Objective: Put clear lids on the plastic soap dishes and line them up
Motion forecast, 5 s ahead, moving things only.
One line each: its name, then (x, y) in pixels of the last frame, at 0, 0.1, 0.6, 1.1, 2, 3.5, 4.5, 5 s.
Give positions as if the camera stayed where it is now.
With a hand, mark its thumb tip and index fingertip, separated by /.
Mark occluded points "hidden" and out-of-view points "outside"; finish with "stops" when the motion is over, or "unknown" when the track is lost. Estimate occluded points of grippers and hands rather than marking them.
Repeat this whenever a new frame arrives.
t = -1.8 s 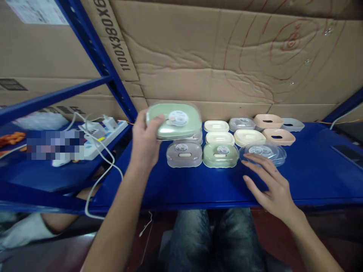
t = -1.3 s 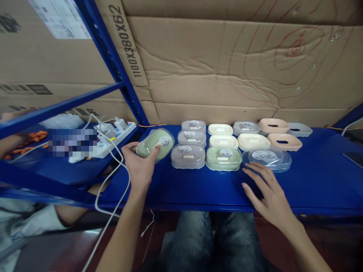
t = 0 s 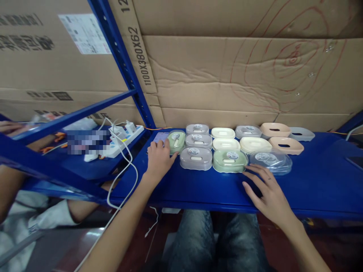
green soap dish with clear lid: (175, 141) (176, 138) (178, 132) stops
cream soap dish tray: (256, 144) (256, 144) (256, 144) (256, 144) (257, 143) (232, 123) (223, 127) (230, 129)
pink soap dish: (286, 145) (286, 145) (286, 145) (286, 145) (286, 145) (285, 146) (316, 144) (249, 133)
left hand: (176, 152)/(166, 141) (177, 149)/(168, 140) (178, 140)/(174, 128) (179, 138)/(179, 126) (248, 146)/(248, 139) (223, 129)/(214, 129) (220, 133)/(215, 116) (226, 128)/(229, 121)
right hand: (245, 183)/(241, 174) (244, 183)/(241, 174) (245, 183)/(241, 174) (259, 171)/(263, 150) (259, 168)/(271, 147) (302, 144)/(303, 149) (336, 140)/(338, 141) (265, 122)/(258, 127)

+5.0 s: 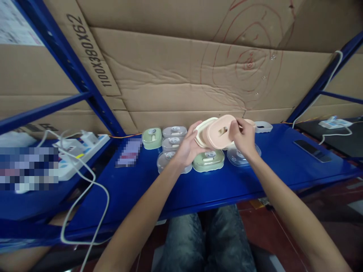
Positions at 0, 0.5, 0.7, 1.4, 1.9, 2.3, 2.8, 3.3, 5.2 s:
pink soap dish: (222, 131) (215, 132) (213, 133) (202, 130) (210, 136) (213, 144) (212, 147) (212, 143) (274, 151)
clear lid with sticker: (241, 154) (241, 154) (241, 154) (241, 153) (238, 139) (215, 142) (213, 144) (213, 140) (274, 148)
left hand: (201, 128)/(203, 122) (213, 133)/(210, 124) (219, 142)/(209, 125) (197, 131)/(195, 123) (202, 129)/(208, 128) (210, 131)/(217, 134) (216, 140)/(213, 136) (214, 138)/(212, 131) (203, 131)/(204, 134)
right hand: (233, 120)/(229, 125) (228, 118)/(224, 123) (228, 119)/(224, 123) (240, 165)/(236, 142) (230, 154)/(233, 125) (212, 160)/(212, 129) (210, 162)/(211, 133) (223, 131)/(222, 129) (285, 143)/(284, 151)

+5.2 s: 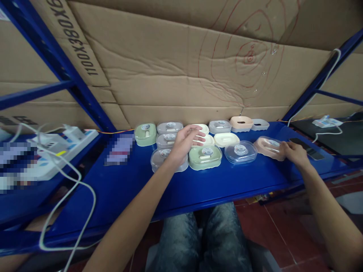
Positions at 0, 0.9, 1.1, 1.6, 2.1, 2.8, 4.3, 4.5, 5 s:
cream soap dish tray: (226, 140) (221, 138) (222, 136) (199, 134) (193, 126) (194, 133) hidden hidden hidden
pink soap dish: (242, 123) (242, 123) (242, 123) (242, 123) (239, 122) (216, 117) (205, 136) (213, 143) (212, 147)
clear lid with sticker: (240, 152) (240, 152) (240, 152) (240, 152) (240, 152) (240, 152) (237, 139) (216, 141) (213, 144)
left hand: (201, 128)/(202, 130) (198, 128)/(199, 129) (198, 128)/(199, 130) (201, 131)/(201, 124) (193, 127)/(193, 117) (188, 121)/(199, 119) (196, 125)/(201, 124) (204, 127)/(210, 129) (211, 133)/(212, 133)
right hand: (281, 141)/(280, 148) (214, 145)/(227, 137) (216, 141)/(230, 131) (197, 148)/(201, 123) (236, 129)/(236, 124) (215, 133)/(208, 118) (229, 155)/(233, 127) (212, 161)/(214, 130) (207, 161)/(207, 132)

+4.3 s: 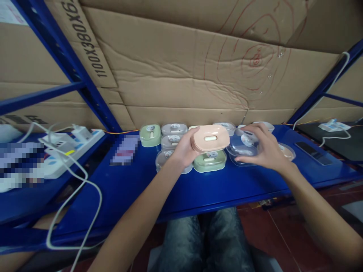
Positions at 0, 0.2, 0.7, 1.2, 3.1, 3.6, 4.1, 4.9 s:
pink soap dish: (210, 138) (218, 146) (212, 151) (213, 151) (232, 139) stops
clear lid with sticker: (243, 142) (222, 144) (216, 147) (217, 148) (233, 136) stops
grey soap dish: hidden (251, 133) (251, 133) (251, 133) (251, 133) (251, 133) (248, 133) (194, 126)
left hand: (202, 128)/(207, 126) (210, 129)/(216, 132) (217, 136)/(218, 136) (217, 135)/(220, 135) (203, 130)/(208, 134) (203, 130)/(207, 133) (203, 131)/(207, 134) (202, 127)/(200, 128)
right hand: (234, 158)/(238, 130) (217, 164)/(220, 133) (213, 164)/(213, 134) (213, 164)/(216, 133) (232, 143)/(229, 129) (236, 134)/(234, 132) (247, 141)/(249, 140) (212, 139)/(206, 133)

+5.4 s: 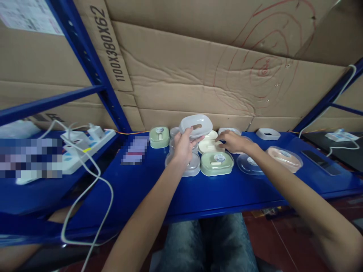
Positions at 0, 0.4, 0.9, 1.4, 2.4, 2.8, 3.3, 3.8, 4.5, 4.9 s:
grey soap dish: (196, 125) (197, 127) (198, 127) (208, 127) (218, 136) (218, 138) (215, 139) stops
cream soap dish tray: (210, 145) (208, 145) (213, 139) (226, 128) (219, 123) (219, 125) hidden hidden hidden hidden
left hand: (195, 127)/(192, 126) (195, 127)/(192, 127) (192, 125)/(191, 125) (203, 127)/(201, 120) (216, 131)/(210, 129) (215, 130)/(208, 122) (197, 123)/(206, 127) (202, 126)/(207, 127) (215, 133)/(208, 127) (214, 137)/(209, 130)
right hand: (219, 146)/(215, 143) (215, 148)/(213, 147) (217, 136)/(217, 138) (226, 131)/(224, 130) (224, 130)/(226, 124) (224, 131)/(223, 125) (223, 130)/(219, 130) (226, 128)/(222, 130) (227, 131)/(224, 130) (232, 136)/(230, 131)

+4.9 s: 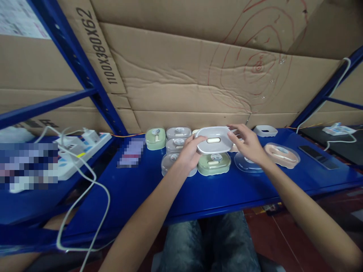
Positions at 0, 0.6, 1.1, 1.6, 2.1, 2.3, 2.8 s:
grey soap dish: (214, 140) (211, 137) (214, 139) (218, 144) (218, 146) (217, 138) (209, 136)
clear lid with sticker: (248, 162) (253, 165) (257, 145) (221, 141) (218, 144) (218, 136) (212, 133)
left hand: (209, 137)/(205, 130) (203, 130)/(204, 128) (206, 129)/(210, 130) (212, 128)/(217, 131) (223, 140)/(220, 136) (213, 133)/(208, 131) (211, 128)/(200, 126)
right hand: (228, 135)/(226, 129) (247, 177)/(242, 158) (242, 158)/(246, 133) (210, 158)/(210, 132) (210, 159)/(215, 129) (240, 140)/(236, 125) (254, 170)/(254, 161)

